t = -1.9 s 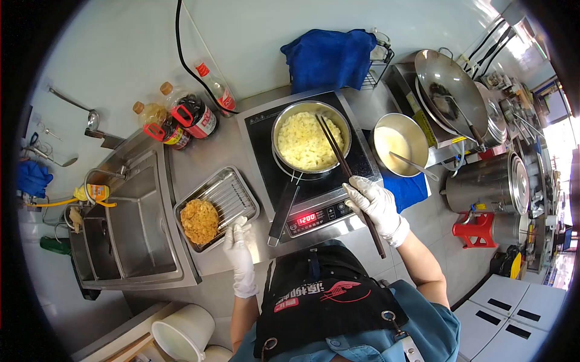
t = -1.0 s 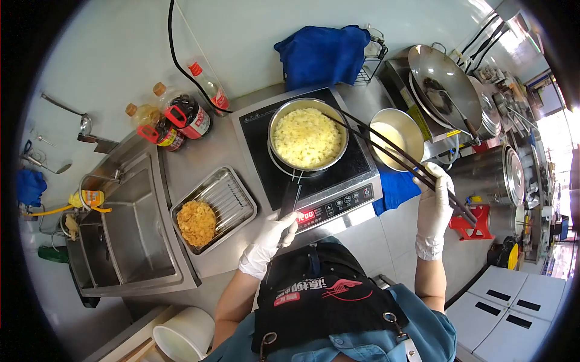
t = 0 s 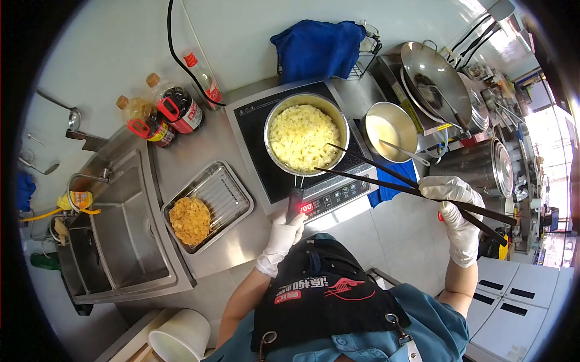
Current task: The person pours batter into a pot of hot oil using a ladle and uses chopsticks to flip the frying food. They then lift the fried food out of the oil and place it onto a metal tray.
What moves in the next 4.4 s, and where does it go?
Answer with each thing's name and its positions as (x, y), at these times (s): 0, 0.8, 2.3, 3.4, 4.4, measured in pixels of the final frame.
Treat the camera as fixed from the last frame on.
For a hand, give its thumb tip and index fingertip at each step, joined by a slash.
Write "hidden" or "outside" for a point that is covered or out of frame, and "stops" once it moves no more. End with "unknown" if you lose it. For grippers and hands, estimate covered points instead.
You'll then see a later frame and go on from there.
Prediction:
long dark chopsticks: (412, 187) (401, 202) (387, 153) (387, 124) (366, 128)
left hand: (302, 215)/(305, 219) (302, 217)/(304, 219) (304, 216)/(305, 220) (272, 213)/(282, 211) (253, 213)/(260, 210)
right hand: (438, 207)/(431, 193) (411, 224)/(403, 205) (402, 147)/(393, 142) (436, 118)/(420, 115) (406, 115)/(398, 114)

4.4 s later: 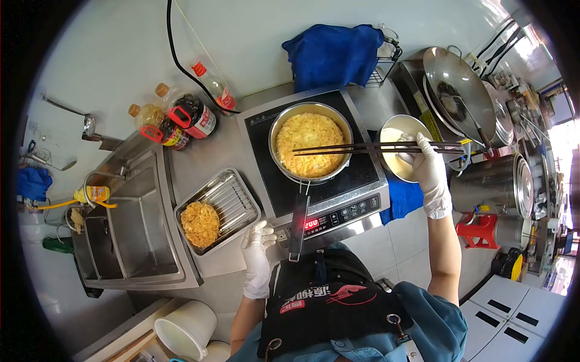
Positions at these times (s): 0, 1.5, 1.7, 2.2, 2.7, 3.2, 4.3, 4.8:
long dark chopsticks: (376, 148) (383, 189) (361, 191) (343, 190) (354, 187) (354, 189) (360, 190) (342, 194)
left hand: (256, 228)/(264, 224) (249, 229)/(258, 223) (250, 231)/(259, 225) (247, 236)/(256, 231) unknown
right hand: (420, 136)/(412, 133) (404, 212)/(402, 203) (368, 217)/(369, 202) (350, 214)/(350, 199) (361, 207)/(362, 193) (360, 210)/(362, 195) (365, 212)/(366, 198) (348, 218)/(348, 201)

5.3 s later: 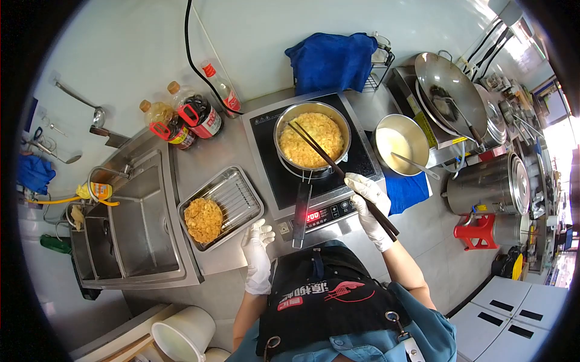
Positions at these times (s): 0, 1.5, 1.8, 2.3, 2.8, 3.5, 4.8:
long dark chopsticks: (343, 176) (353, 187) (356, 187) (364, 171) (362, 169) (368, 167) (360, 185)
right hand: (349, 197)/(349, 182) (361, 211)/(361, 195) (365, 210)/(365, 196) (372, 192)/(371, 179) (370, 188)/(369, 176) (377, 187)/(376, 174) (359, 200)/(361, 188)

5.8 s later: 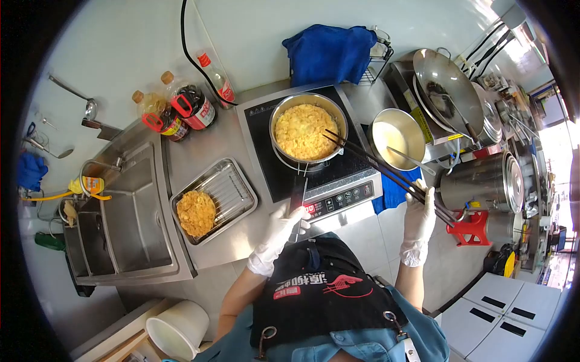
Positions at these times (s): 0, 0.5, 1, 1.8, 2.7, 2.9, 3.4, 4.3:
long dark chopsticks: (390, 173) (384, 177) (407, 180) (410, 174) (371, 183) (369, 180) (367, 178) (435, 166)
steel saucepan with black handle: (308, 129) (309, 129) (305, 131) (308, 141) (316, 134) (319, 133) (319, 130) (310, 124)
round golden fritter: (305, 132) (307, 131) (303, 134) (305, 143) (313, 131) (315, 130) (318, 128) (310, 128)
left hand: (300, 209)/(301, 204) (307, 206)/(312, 206) (308, 211)/(308, 216) (311, 217)/(310, 216) (314, 213)/(314, 212) (315, 212)/(315, 212) (316, 210)/(315, 210) (315, 200)/(318, 204)
right hand: (436, 191)/(420, 182) (433, 198)/(424, 190) (465, 186)/(452, 184) (455, 157)/(440, 165) (400, 192)/(388, 182) (395, 188)/(383, 178) (388, 182)/(377, 175) (464, 148)/(450, 148)

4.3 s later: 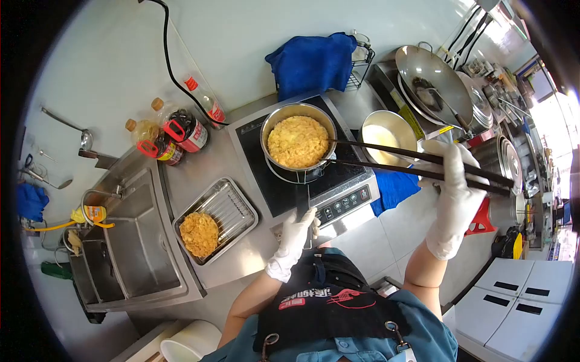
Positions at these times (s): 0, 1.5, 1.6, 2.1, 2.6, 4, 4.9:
long dark chopsticks: (421, 166) (346, 161) (344, 160) (337, 165) (345, 164) (344, 162) (349, 160)
left hand: (312, 210)/(316, 214) (274, 225)/(285, 223) (274, 225)/(285, 223) (273, 224)/(283, 222) (273, 224)/(282, 222) (272, 225)/(280, 223) (278, 221)/(288, 220)
right hand: (449, 144)/(435, 146) (353, 178)/(353, 165) (351, 177)/(351, 163) (348, 185)/(346, 171) (355, 184)/(354, 171) (355, 186)/(354, 173) (359, 178)/(358, 166)

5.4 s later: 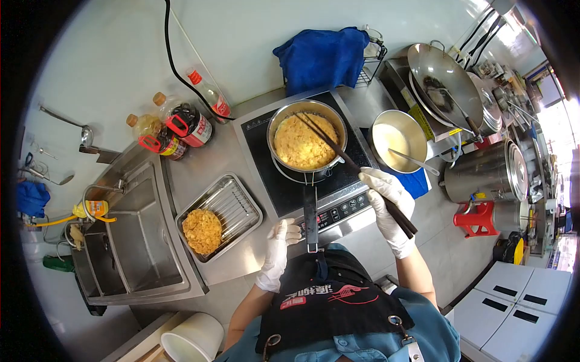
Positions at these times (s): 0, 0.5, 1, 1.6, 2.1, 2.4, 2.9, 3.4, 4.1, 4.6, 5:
long dark chopsticks: (355, 168) (358, 169) (353, 168) (360, 166) (349, 167) (349, 177) (383, 163) (389, 160) (420, 188) (410, 196) (378, 200)
steel saucepan with black handle: (306, 138) (306, 138) (306, 138) (306, 138) (306, 138) (306, 138) (306, 138) (306, 137) (308, 147) (314, 151) (313, 148)
round golden fritter: (305, 141) (305, 141) (305, 141) (305, 141) (305, 141) (305, 141) (305, 141) (305, 141) (304, 149) (309, 152) (308, 148)
right hand: (367, 192)/(365, 178) (367, 190)/(366, 177) (364, 192)/(363, 179) (370, 187)/(370, 174) (361, 187)/(359, 174) (366, 197)/(363, 187) (402, 180)/(400, 170) (442, 178)/(430, 170) (473, 181)/(460, 181) (444, 181)/(430, 186) (408, 207)/(398, 198)

